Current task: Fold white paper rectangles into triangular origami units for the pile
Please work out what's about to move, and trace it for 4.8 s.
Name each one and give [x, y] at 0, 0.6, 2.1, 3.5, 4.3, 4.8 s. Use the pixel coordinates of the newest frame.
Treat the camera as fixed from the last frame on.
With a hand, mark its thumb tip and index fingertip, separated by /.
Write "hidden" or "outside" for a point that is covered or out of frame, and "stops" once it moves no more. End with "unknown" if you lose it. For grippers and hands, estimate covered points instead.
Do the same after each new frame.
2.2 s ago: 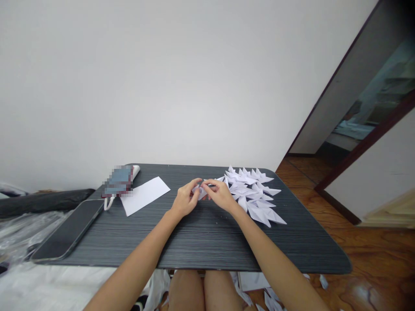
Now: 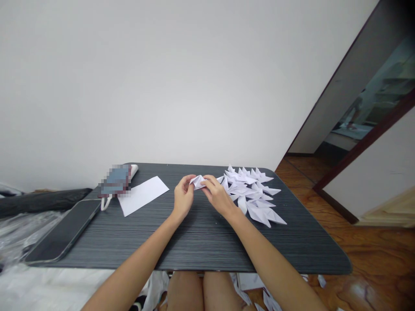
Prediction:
left hand: [194, 183]/[196, 177] [204, 188]/[202, 176] [203, 185]/[205, 180] [201, 194]/[204, 188] [201, 192]/[204, 182] [202, 193]/[206, 188]

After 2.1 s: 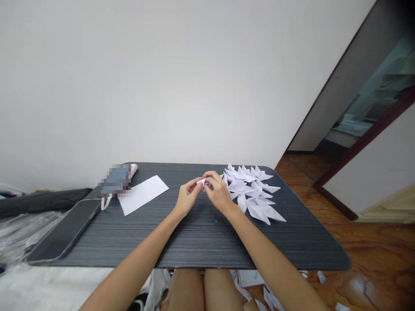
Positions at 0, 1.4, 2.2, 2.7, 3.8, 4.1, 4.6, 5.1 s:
left hand: [203, 184]/[205, 179] [201, 193]/[204, 187] [201, 191]/[204, 181] [202, 192]/[206, 186] [199, 183]/[201, 183] [200, 185]/[201, 185] [194, 182]/[195, 188] [197, 185]/[200, 190]
right hand: [206, 184]/[201, 184] [208, 190]/[206, 185] [207, 187]/[204, 186] [207, 189]/[204, 189] [207, 179]/[205, 181] [203, 187]/[204, 182] [212, 177]/[211, 185] [212, 178]/[208, 184]

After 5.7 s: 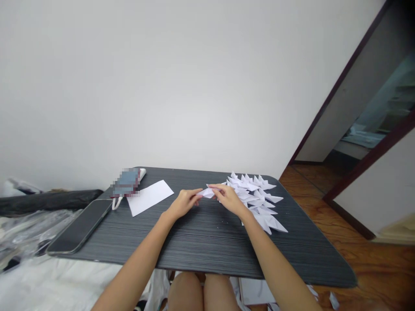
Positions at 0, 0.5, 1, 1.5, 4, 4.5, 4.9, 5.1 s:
folded white origami unit: [207, 193] [225, 200] [224, 202] [225, 204] hidden [230, 205] stops
white paper rectangle: hidden hidden hidden hidden hidden [165, 182] [203, 175] [216, 177]
thin stack of white paper rectangles: [150, 197] [147, 197] [147, 199] [157, 201] [162, 225] [156, 218] stops
left hand: [200, 194]/[204, 190] [173, 194]/[170, 185] [174, 194]/[174, 189] [165, 216]/[164, 205] [154, 234]/[154, 235] [157, 179]/[156, 179] [191, 167]/[189, 170] [199, 169]/[196, 170]
right hand: [213, 190]/[207, 185] [223, 183]/[218, 185] [220, 186]/[216, 187] [219, 187]/[214, 190] [217, 192]/[212, 194] [215, 189]/[211, 190] [221, 181]/[220, 178] [232, 174]/[233, 174]

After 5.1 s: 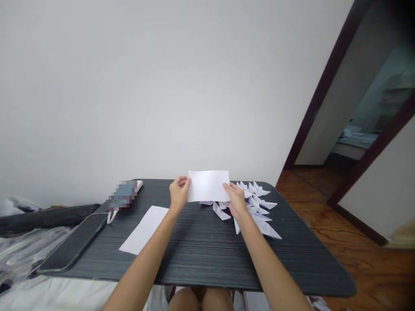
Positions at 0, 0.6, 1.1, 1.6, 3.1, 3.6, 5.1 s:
white paper rectangle: [208, 186] [206, 201] [206, 201] [206, 204] [196, 196] [202, 197] [208, 194]
left hand: [191, 180]/[189, 180] [202, 191]/[201, 190] [202, 193]/[201, 186] [201, 191]/[203, 191] [187, 184]/[187, 185] [190, 186]/[190, 185] [203, 195]/[203, 192]
right hand: [223, 183]/[224, 182] [212, 188]/[208, 188] [210, 192]/[211, 193] [210, 194]/[210, 194] [203, 207]/[208, 211] [211, 194]/[209, 198] [214, 189]/[214, 187]

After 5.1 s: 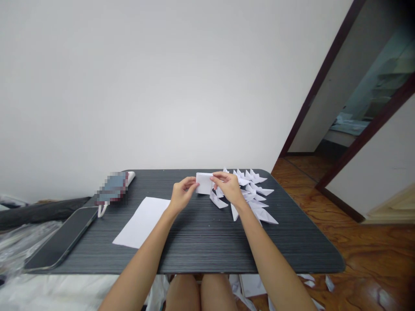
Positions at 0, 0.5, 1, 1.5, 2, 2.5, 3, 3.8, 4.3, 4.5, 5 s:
white paper rectangle: [204, 183] [205, 188] [201, 195] [200, 195] [208, 190] [206, 191] [203, 188] stops
left hand: [199, 185]/[199, 181] [201, 190]/[204, 186] [197, 184]/[199, 190] [199, 184]/[198, 190] [206, 188]/[204, 195] [200, 184]/[201, 189] stops
right hand: [211, 178]/[210, 176] [210, 179]/[209, 179] [206, 184]/[204, 185] [203, 184]/[204, 188] [211, 179]/[209, 183] [209, 180]/[206, 183] [207, 181]/[205, 177] [206, 186]/[197, 183] [206, 189]/[195, 186] [206, 189]/[195, 188] [208, 190]/[196, 190]

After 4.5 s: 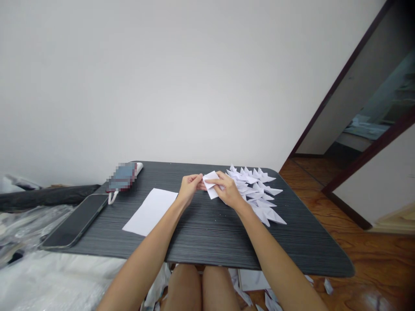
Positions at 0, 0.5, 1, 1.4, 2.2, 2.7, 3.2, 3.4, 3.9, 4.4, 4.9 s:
white paper rectangle: [211, 184] [212, 184] [214, 183] [215, 183] [213, 184] [213, 173] [216, 176] [215, 177] [216, 180] [216, 180] [211, 181]
left hand: [205, 175]/[206, 181] [207, 177]/[209, 181] [208, 180]/[211, 179] [210, 180]/[213, 177] [207, 179]/[209, 184] [209, 178]/[211, 176] [210, 180]/[214, 178] [209, 179]/[212, 170] [213, 182]/[214, 173] stops
right hand: [215, 184]/[204, 182] [216, 185]/[205, 184] [218, 184]/[206, 185] [215, 181]/[210, 175] [216, 183]/[218, 189] [218, 179]/[213, 175] [217, 178]/[218, 182] [217, 178]/[219, 182] [215, 180]/[218, 176] [217, 182]/[215, 172] [215, 183]/[210, 177]

